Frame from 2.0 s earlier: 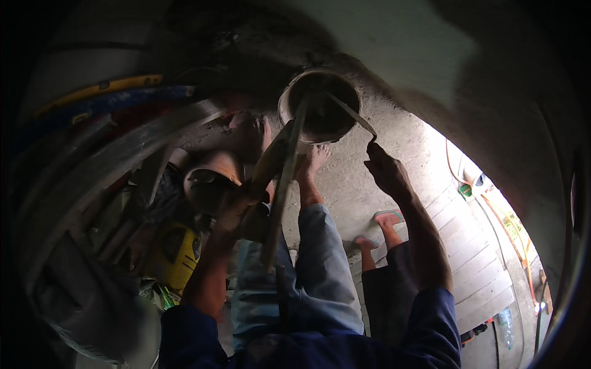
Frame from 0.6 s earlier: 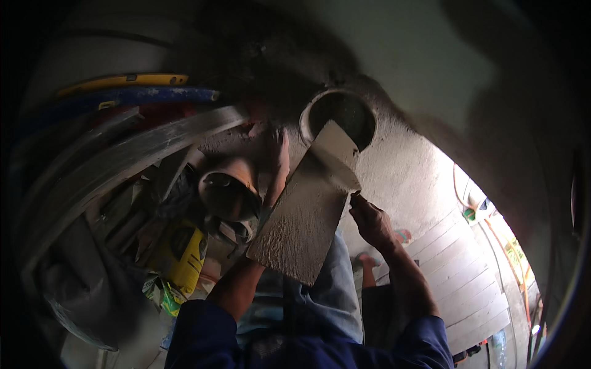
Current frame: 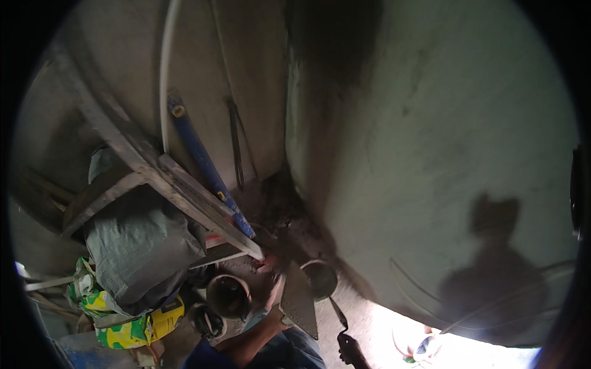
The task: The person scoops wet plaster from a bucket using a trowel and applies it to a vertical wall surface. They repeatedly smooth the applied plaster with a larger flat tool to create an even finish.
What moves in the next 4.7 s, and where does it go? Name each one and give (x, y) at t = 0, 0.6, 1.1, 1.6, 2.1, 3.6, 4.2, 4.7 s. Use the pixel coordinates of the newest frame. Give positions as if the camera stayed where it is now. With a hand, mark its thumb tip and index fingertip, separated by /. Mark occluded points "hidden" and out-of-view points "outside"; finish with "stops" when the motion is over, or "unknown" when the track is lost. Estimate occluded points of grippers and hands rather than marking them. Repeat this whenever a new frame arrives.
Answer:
pointed steel trowel with wooden handle: (339, 315) (359, 314) (344, 172) (317, 70) (326, 97) outside outside outside
flat plastering float: (298, 300) (312, 287) (299, 264) (298, 248) (298, 247) (284, 243) stops
left hand: (292, 300)/(300, 301) (300, 283)/(309, 284) (288, 256)/(297, 258) (287, 243)/(297, 244) (287, 239)/(297, 240) (276, 238)/(288, 238) stops
right hand: (338, 338)/(338, 337) (354, 336)/(356, 334) (332, 220)/(342, 205) (301, 105)/(315, 103) (314, 131)/(326, 126) (290, 16)/(290, 28) (304, 16)/(303, 30) (326, 28)/(322, 41)

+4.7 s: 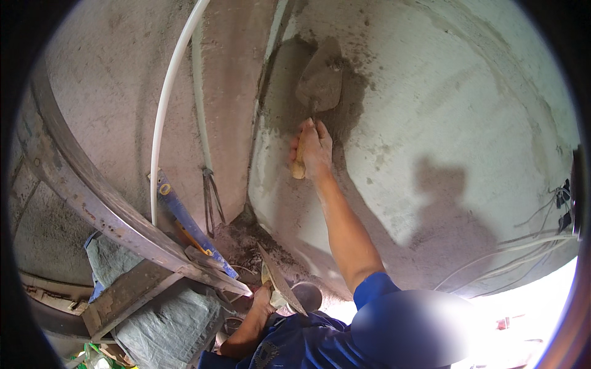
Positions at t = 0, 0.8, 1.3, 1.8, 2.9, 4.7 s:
pointed steel trowel with wooden handle: (319, 87) (331, 240) (282, 173) (273, 154) (340, 204) (312, 309)
flat plastering float: (280, 282) (281, 284) (275, 286) (270, 288) (278, 284) (294, 280)
left hand: (270, 280)/(279, 279) (271, 279)/(280, 278) (266, 286)/(274, 284) (263, 290)/(271, 289) (269, 282)/(272, 279) (286, 279)/(290, 278)
right hand: (308, 119)/(302, 129) (328, 258)/(334, 258) (276, 200)/(280, 206) (265, 176)/(270, 184) (331, 237)/(337, 241) (315, 325)/(314, 321)

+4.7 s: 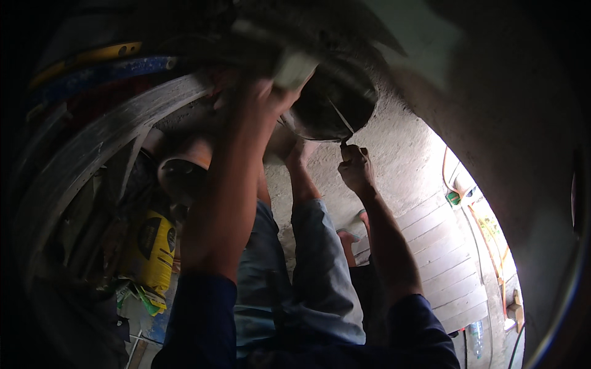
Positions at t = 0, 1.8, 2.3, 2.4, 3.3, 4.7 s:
pointed steel trowel with wooden handle: (343, 120) (337, 177) hidden hidden hidden hidden
flat plastering float: (294, 57) outside stops
bucket of wet plaster: (331, 101) (295, 165) hidden hidden hidden hidden
left hand: (271, 52)/(285, 49) (247, 192)/(243, 177) unknown
right hand: (342, 161)/(342, 150) (336, 233)/(341, 205) unknown

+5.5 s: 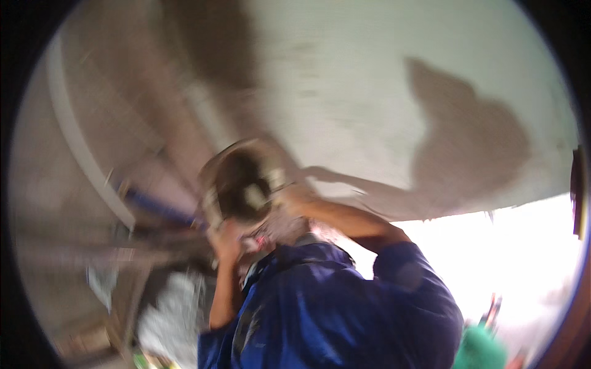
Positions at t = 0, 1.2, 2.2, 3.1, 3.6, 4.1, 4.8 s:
pointed steel trowel with wooden handle: (260, 194) (261, 204) (290, 223) (276, 203) (297, 237) (300, 238) (303, 239)
bucket of wet plaster: (242, 184) (249, 190) (291, 211) (291, 231) (295, 244) (279, 251) (299, 240)
yellow spirit level: (185, 218) (185, 218) (185, 218) (185, 218) (185, 218) (183, 221) (248, 187)
left hand: (230, 228)/(227, 216) (234, 235)/(229, 217) (280, 241)/(276, 238) (277, 256)/(274, 254) (294, 271)/(296, 269) (279, 260)/(279, 267) (289, 267)/(287, 264)
right hand: (286, 208)/(279, 206) (290, 233)/(285, 222) (321, 242)/(315, 231) (288, 204)/(283, 200) (175, 197)/(178, 194) (169, 210)/(167, 207) (225, 179)/(220, 168)

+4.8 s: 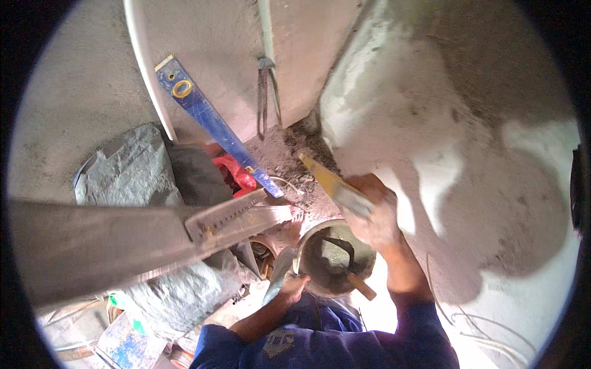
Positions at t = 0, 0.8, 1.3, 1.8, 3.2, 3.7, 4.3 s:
pointed steel trowel with wooden handle: (339, 260) (334, 250) (337, 246) (336, 249) (361, 286) (365, 263) (366, 238)
bucket of wet plaster: (335, 258) (324, 241) (325, 238) (314, 260) (339, 278) (339, 258) (340, 237)
yellow spirit level: (334, 185) (424, 367) (423, 358) (446, 354) hidden hidden hidden
left hand: (309, 276)/(307, 269) (297, 258)/(299, 251) (298, 265)/(296, 251) (304, 288)/(291, 277) (315, 300)/(310, 289) (315, 287)/(304, 268) (310, 264)/(297, 237)
right hand: (341, 198)/(345, 179) outside/(424, 368) (429, 364)/(428, 363) (446, 359)/(444, 359) (360, 305)/(362, 297) (374, 291)/(378, 276) (383, 248)/(382, 239)

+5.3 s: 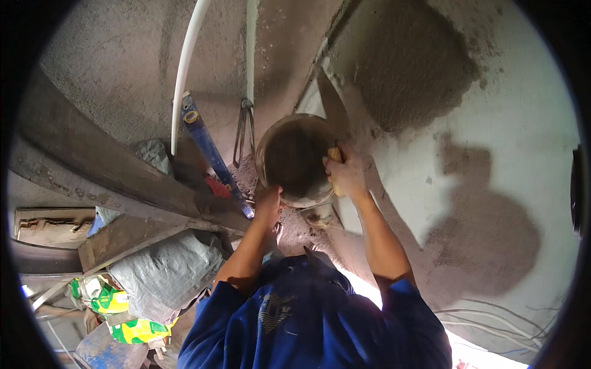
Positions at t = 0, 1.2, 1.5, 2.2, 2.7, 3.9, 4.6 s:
pointed steel trowel with wooden handle: (333, 111) (346, 83) (374, 120) (349, 79) (318, 192) (306, 193) (333, 135)
bucket of wet plaster: (298, 161) (295, 182) (296, 188) (289, 185) (300, 181) (308, 182) (298, 171)
left hand: (279, 185)/(274, 174) (273, 207)/(272, 208) (271, 212)/(271, 208) (266, 210)/(267, 210) (273, 204)/(272, 197) (279, 201)/(276, 176) (276, 194)/(271, 180)
right hand: (325, 161)/(333, 147) (327, 125)/(332, 124) (341, 154)/(345, 150) (320, 123)/(328, 122) (323, 206)/(330, 202) (321, 219)/(320, 204) (330, 181)/(339, 165)

